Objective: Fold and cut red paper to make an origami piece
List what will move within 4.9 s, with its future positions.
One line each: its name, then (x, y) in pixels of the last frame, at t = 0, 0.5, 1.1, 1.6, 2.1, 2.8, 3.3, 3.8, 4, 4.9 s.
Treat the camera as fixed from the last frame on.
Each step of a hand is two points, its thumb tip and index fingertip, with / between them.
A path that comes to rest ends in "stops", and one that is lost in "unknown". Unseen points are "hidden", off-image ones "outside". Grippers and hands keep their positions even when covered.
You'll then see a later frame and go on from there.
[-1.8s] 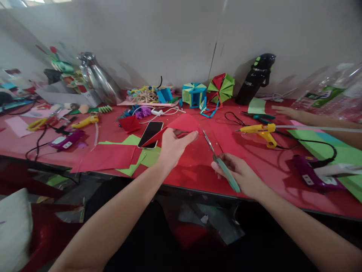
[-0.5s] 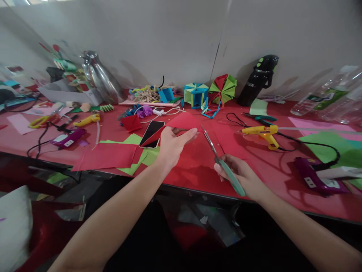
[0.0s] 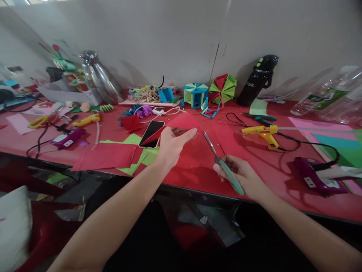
green-handled scissors: (221, 162) (220, 162) (219, 161) (219, 161) (219, 161) (218, 162) (217, 161) (218, 161) (218, 161) (234, 157)
large creased red paper sheet: (184, 125) (185, 126) (184, 126) (185, 127) (187, 128) (187, 129) (188, 128) (189, 129) (189, 129) (183, 149)
left hand: (198, 130)/(193, 127) (199, 130)/(195, 125) (200, 130)/(196, 127) (200, 132)/(198, 130) (204, 136)/(201, 134) (204, 137)/(200, 135) (203, 137)/(200, 133) (205, 139)/(202, 136) (205, 138)/(201, 136) (197, 165)/(196, 152)
right hand: (212, 170)/(220, 169) (212, 169)/(219, 170) (211, 168)/(221, 171) (212, 168)/(220, 170) (211, 166)/(219, 170) (210, 167)/(219, 170) (210, 168)/(217, 171) (212, 167)/(219, 171) (211, 167)/(220, 171) (227, 159)/(231, 166)

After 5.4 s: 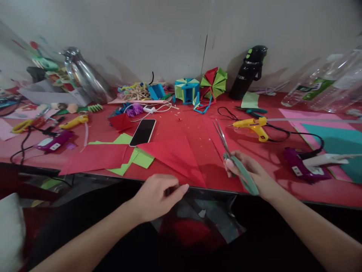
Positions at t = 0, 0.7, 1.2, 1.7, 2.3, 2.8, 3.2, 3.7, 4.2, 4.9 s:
green-handled scissors: (231, 158) (202, 193) (229, 161) (207, 170) (205, 178) (204, 177) (210, 175) stops
large creased red paper sheet: (176, 156) (176, 156) (156, 126) (132, 101) (126, 97) (146, 100) (161, 107) (164, 112) stops
left hand: (187, 188)/(176, 200) (188, 185)/(196, 196) (179, 158)/(178, 168) (166, 128)/(169, 142) (165, 132)/(168, 148) (182, 140)/(181, 158) (192, 145)/(190, 163) (192, 146)/(189, 162) (191, 147)/(188, 163) (188, 145)/(186, 162)
right hand: (225, 162)/(229, 165) (198, 213)/(199, 194) (224, 162)/(218, 166) (200, 173)/(207, 177) (198, 185)/(206, 191) (199, 181)/(202, 191) (202, 178)/(205, 188) (200, 179)/(204, 185) (197, 181)/(205, 184) (200, 179)/(206, 187)

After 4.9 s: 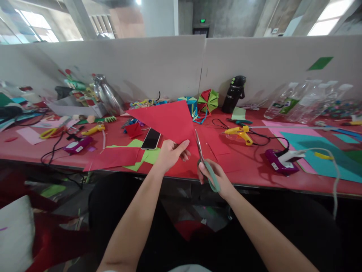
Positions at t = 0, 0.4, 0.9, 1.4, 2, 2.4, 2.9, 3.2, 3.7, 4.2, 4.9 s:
large creased red paper sheet: (171, 122) (179, 127) (183, 130) (183, 133) (181, 129) (177, 130) (174, 128) (174, 128) (175, 130) (174, 129) (178, 133)
left hand: (190, 141)/(189, 154) (195, 146)/(193, 157) (196, 148)/(193, 160) (200, 150)/(199, 160) (200, 153)/(192, 136) (185, 136)/(182, 133) (186, 139)/(181, 135) (186, 139)/(181, 136) (186, 141)/(181, 137) (185, 140)/(179, 135) (190, 143)/(186, 139)

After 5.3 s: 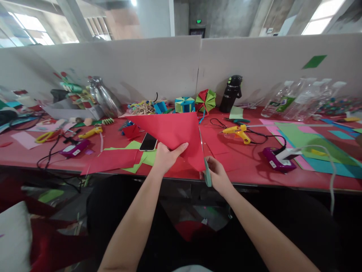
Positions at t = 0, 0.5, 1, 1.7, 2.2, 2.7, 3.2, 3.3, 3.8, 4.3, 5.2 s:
green-handled scissors: (205, 161) (206, 160) (208, 160) (208, 159) (211, 158) (211, 158) (213, 156) (213, 156) (214, 156) (218, 152) (236, 154)
large creased red paper sheet: (175, 133) (178, 136) (179, 136) (179, 136) (182, 138) (183, 138) (184, 139) (185, 139) (185, 140) (181, 138) (164, 133)
left hand: (187, 144)/(182, 139) (189, 146)/(184, 140) (190, 146)/(186, 141) (190, 147)/(185, 142) (193, 148)/(187, 143) (192, 148)/(187, 143) (194, 149)/(188, 142) (194, 150)/(189, 142) (194, 151)/(187, 138) (191, 148)/(184, 136) (174, 138)/(167, 130)
right hand: (198, 166)/(205, 166) (200, 165)/(205, 165) (201, 164)/(205, 166) (201, 163)/(205, 165) (202, 163)/(206, 164) (202, 163)/(206, 164) (204, 161)/(207, 162) (204, 162)/(207, 162) (203, 162)/(207, 162) (207, 153)/(211, 158) unknown

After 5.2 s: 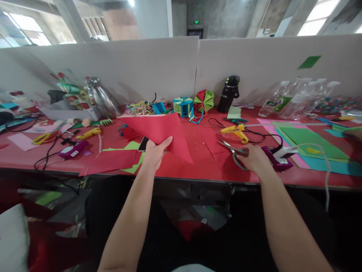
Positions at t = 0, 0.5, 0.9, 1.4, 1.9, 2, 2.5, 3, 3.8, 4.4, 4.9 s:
large creased red paper sheet: (163, 133) (158, 130) (162, 133) (173, 138) (203, 144) (199, 143) (198, 140) (197, 154) (181, 151) (198, 174) (200, 176)
left hand: (172, 138)/(166, 130) (169, 136)/(162, 129) (172, 137)/(166, 131) (183, 145)/(179, 136) (207, 167)/(182, 136) (208, 168)/(193, 141) (187, 145)/(184, 141) (181, 150)/(179, 147) (180, 141)/(172, 134) (195, 151)/(191, 147) (195, 152)/(191, 151)

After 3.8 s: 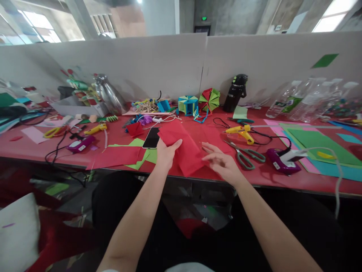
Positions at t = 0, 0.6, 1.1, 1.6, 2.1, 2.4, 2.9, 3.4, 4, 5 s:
large creased red paper sheet: (184, 150) (202, 173) (203, 175) (204, 175) (205, 174) (206, 174) (210, 181) (204, 191) (204, 187) (201, 165)
left hand: (184, 140)/(176, 132) (199, 149)/(195, 146) (199, 151)/(195, 149) (200, 149)/(197, 149) (200, 148)/(197, 149) (198, 148)/(196, 149) (198, 155)/(195, 157) (198, 158)/(198, 159) (198, 156)/(196, 158) (181, 158)/(179, 159)
right hand: (210, 162)/(207, 158) (206, 157)/(206, 150) (207, 155)/(207, 150) (207, 156)/(207, 149) (208, 156)/(208, 149) (211, 152)/(211, 151) (217, 148)/(215, 151) (202, 161)/(204, 168) (202, 164)/(205, 171) (222, 150)/(223, 154)

